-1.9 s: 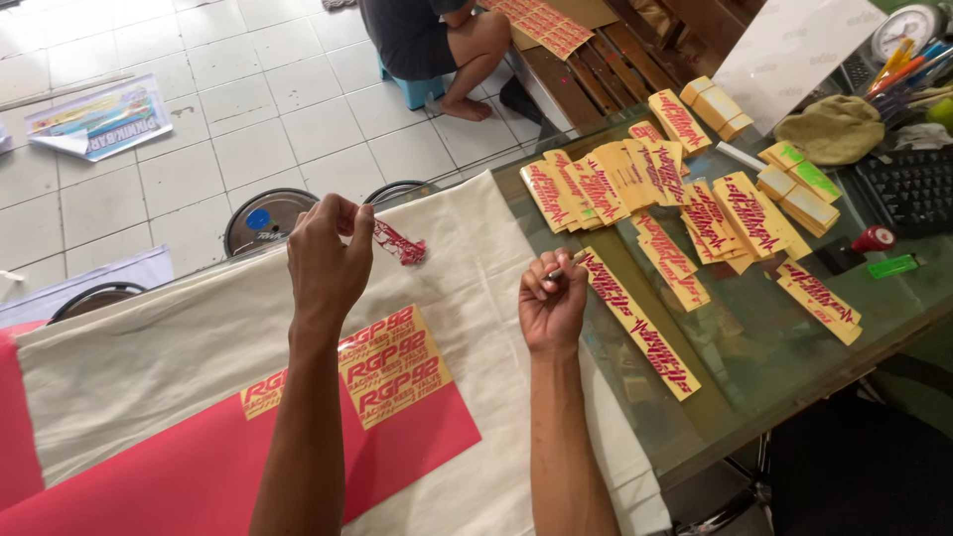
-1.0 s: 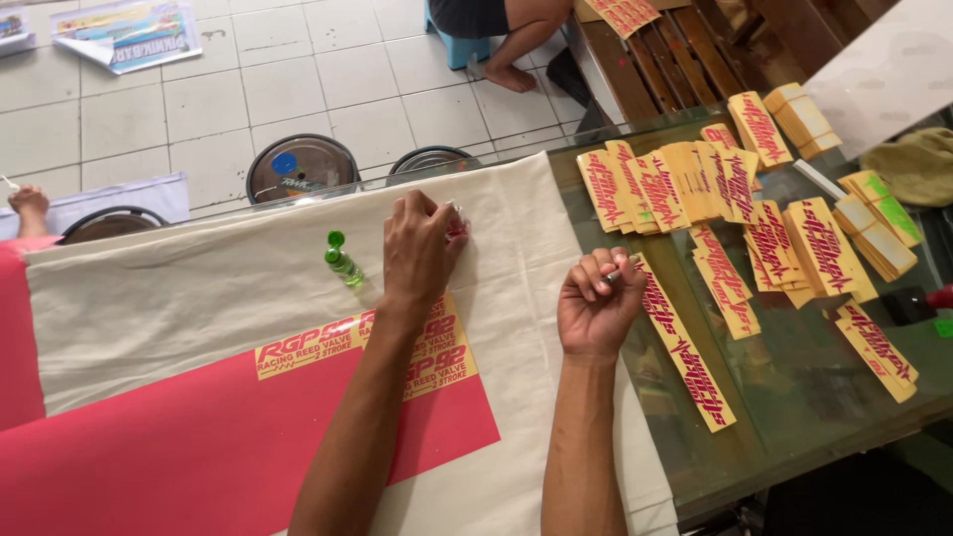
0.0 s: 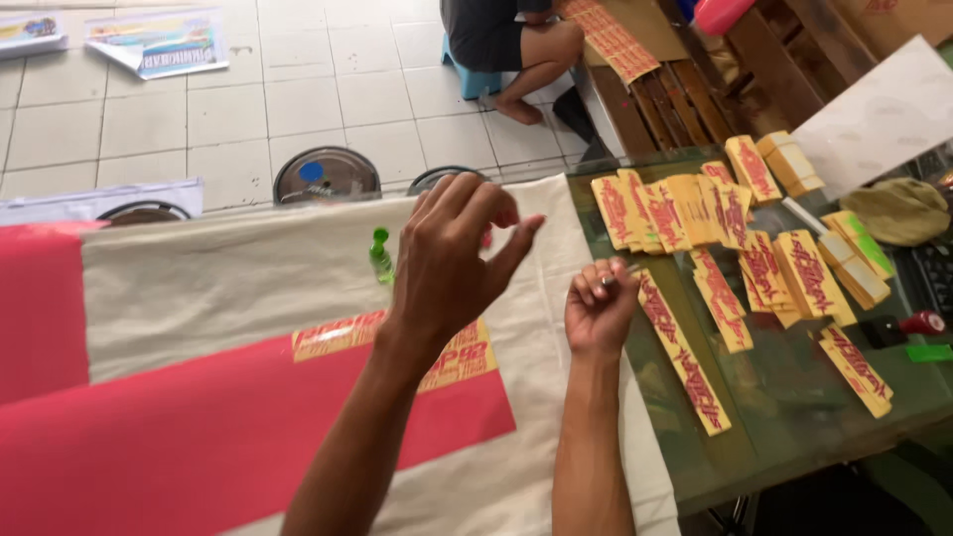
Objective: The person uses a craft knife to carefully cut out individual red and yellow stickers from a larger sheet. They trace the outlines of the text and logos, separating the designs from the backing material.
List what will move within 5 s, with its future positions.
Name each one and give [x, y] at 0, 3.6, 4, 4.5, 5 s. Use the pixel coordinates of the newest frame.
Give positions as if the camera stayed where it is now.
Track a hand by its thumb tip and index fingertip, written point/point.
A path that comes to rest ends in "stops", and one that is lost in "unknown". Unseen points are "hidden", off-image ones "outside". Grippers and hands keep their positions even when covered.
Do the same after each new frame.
silver craft knife: [618, 275] outside [656, 503] [660, 490] [661, 493]
left hand: [538, 229]/[510, 235] outside outside outside outside
right hand: [620, 276]/[620, 283] [691, 518]/[674, 517] [643, 500]/[632, 475] stops

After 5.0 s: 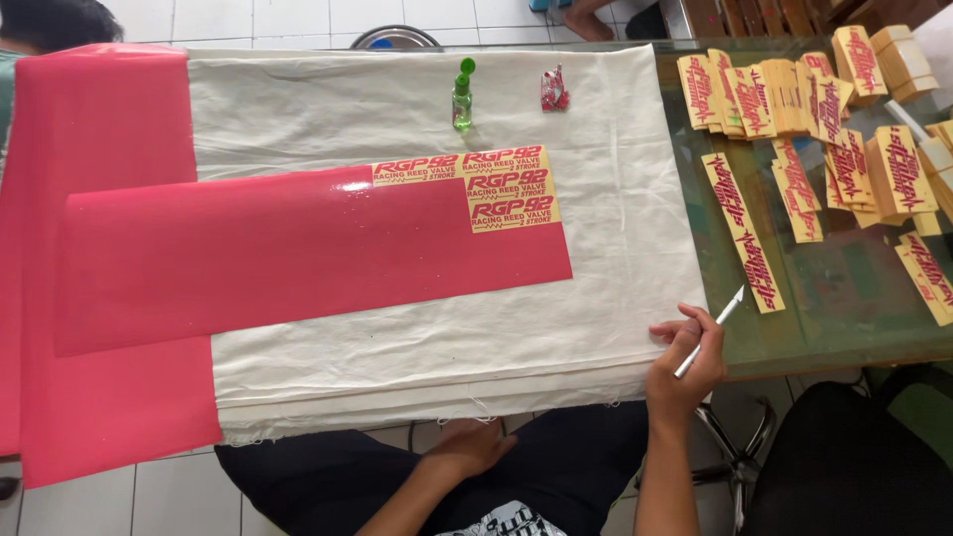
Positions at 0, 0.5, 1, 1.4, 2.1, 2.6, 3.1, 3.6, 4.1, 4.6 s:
silver craft knife: [710, 331] [712, 329] [708, 336] [700, 182] [648, 130] [638, 120] [631, 112] [626, 112] [621, 115] [618, 113]
left hand: [517, 448]/[496, 444] [134, 400]/[127, 399] [166, 369]/[146, 385] [335, 276]/[323, 266] [438, 223]/[426, 177] [444, 228]/[427, 175] [539, 249]/[525, 176] [537, 238]/[526, 169] [577, 256]/[563, 183] [485, 110]/[449, 73]
right hand: [693, 336]/[684, 317] [695, 334]/[685, 316] [692, 335]/[678, 322] [689, 180]/[657, 185] [648, 126]/[620, 134] [635, 111]/[607, 127] [612, 109]/[601, 117] [606, 109]/[595, 119] [601, 113]/[591, 126] [596, 114]/[586, 125]

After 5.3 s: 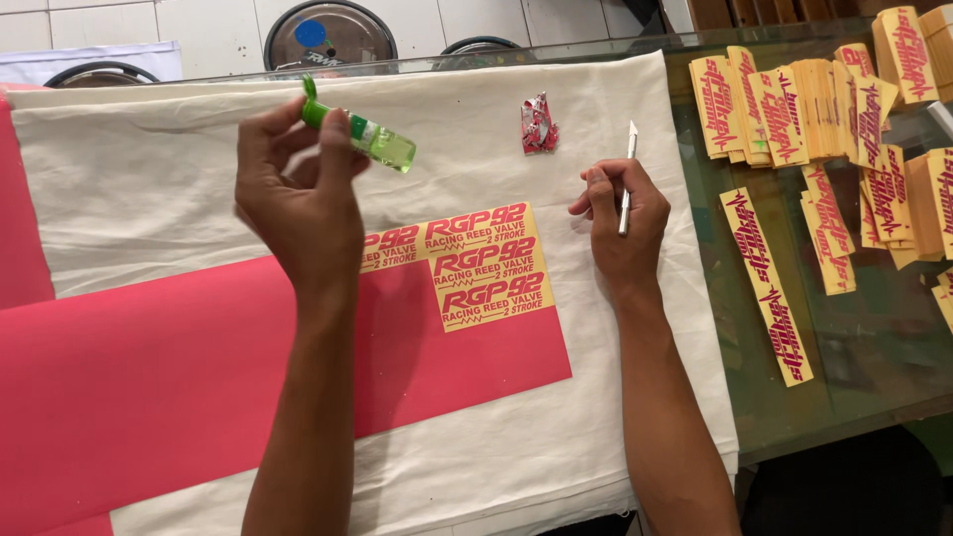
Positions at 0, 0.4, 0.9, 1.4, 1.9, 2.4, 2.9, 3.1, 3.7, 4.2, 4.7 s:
silver craft knife: [627, 179] [618, 177] [569, 196] [566, 195] [564, 198] [561, 198] [556, 202] [558, 202] [624, 196] [680, 178] [639, 266]
small green flip-cap bottle: [362, 136] [441, 165] stops
left hand: [346, 120]/[310, 110] [454, 181]/[438, 159] [548, 418]/[500, 332] [539, 431]/[474, 366] [545, 438]/[482, 372] [594, 427]/[536, 341] [561, 450]/[498, 358] [590, 443]/[560, 347] [494, 332]/[502, 309] [501, 306]/[513, 311] [507, 339]/[510, 331]
right hand: [596, 177]/[584, 191] [587, 178]/[578, 190] [504, 251]/[551, 240] [506, 253]/[553, 238] [503, 256]/[550, 239] [502, 259]/[542, 238] [500, 259]/[532, 239] [499, 258]/[532, 236] [575, 211]/[581, 220] [686, 176]/[657, 170] [628, 275]/[617, 274]

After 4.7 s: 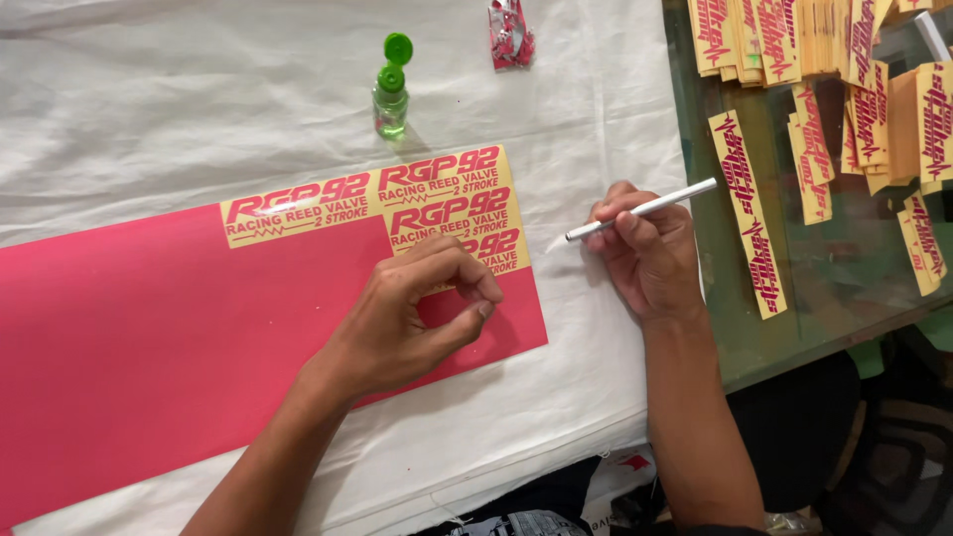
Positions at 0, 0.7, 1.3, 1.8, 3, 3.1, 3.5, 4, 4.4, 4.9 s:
silver craft knife: [631, 213] [613, 202] [589, 209] [586, 206] [586, 210] [596, 203] [611, 192] [621, 193] [619, 301] [614, 302]
left hand: [493, 314]/[497, 305] [513, 323]/[511, 319] [512, 319]/[517, 313] [508, 315]/[515, 314] [538, 347]/[548, 305] [527, 350]/[553, 304] [534, 353]/[540, 307] [537, 354]/[533, 307] stops
right hand: [620, 223]/[606, 223] [585, 221]/[594, 211] [555, 231]/[571, 227] [549, 230]/[569, 225] [545, 231]/[572, 225] [557, 220]/[582, 216] [574, 202]/[600, 207] [583, 203]/[608, 208] [576, 304]/[601, 307] [572, 301]/[598, 307]

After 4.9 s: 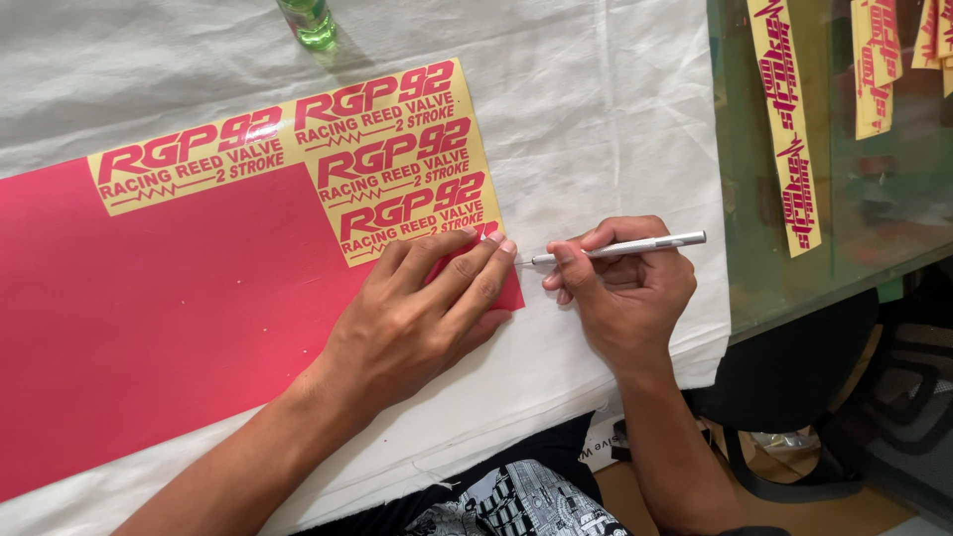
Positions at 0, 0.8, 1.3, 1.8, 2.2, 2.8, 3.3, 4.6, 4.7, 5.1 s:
silver craft knife: [610, 250] [681, 212] outside outside [603, 30] [579, 193] [617, 175] [639, 167] [640, 167] [590, 203]
left hand: [513, 311]/[508, 257] [514, 300]/[509, 271] [503, 326]/[504, 280] [479, 309]/[502, 277] [478, 314]/[501, 274] [481, 316]/[504, 275] [478, 315]/[501, 277] [493, 304]/[501, 277] [472, 306]/[493, 277] [472, 310]/[492, 278]
right hand: [559, 251]/[590, 257] [641, 208]/[663, 217] outside outside [569, 24]/[594, 49] [521, 210]/[557, 214] [568, 179]/[599, 190] [594, 163]/[619, 183] [594, 163]/[619, 183] [533, 209]/[567, 217]

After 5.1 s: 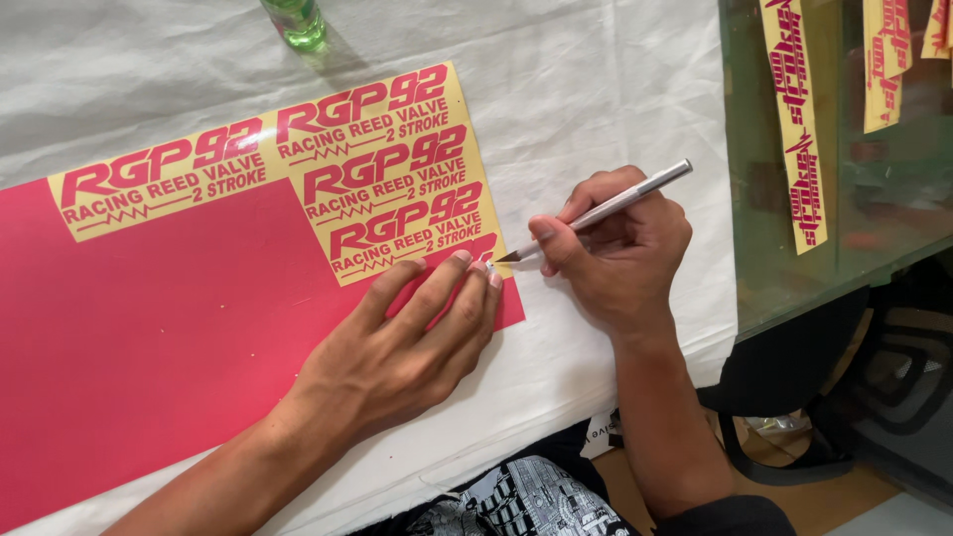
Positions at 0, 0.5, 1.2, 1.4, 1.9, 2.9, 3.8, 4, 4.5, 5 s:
silver craft knife: [594, 214] [582, 220] [584, 220] [605, 209] [590, 218] [549, 196] [602, 108] [639, 82] [581, 134] [573, 170]
left hand: [472, 328]/[493, 293] [469, 324]/[491, 293] [469, 323]/[488, 293] [471, 322]/[484, 299] [492, 319]/[480, 303] [488, 319]/[477, 302] [481, 326]/[461, 312] stops
right hand: [535, 222]/[570, 230] [519, 231]/[555, 239] [525, 229]/[559, 236] [549, 215]/[580, 227] [532, 229]/[566, 236] [487, 269]/[519, 211] [610, 124]/[557, 155] [652, 88]/[603, 122] [540, 167]/[554, 137] [527, 188]/[559, 186]

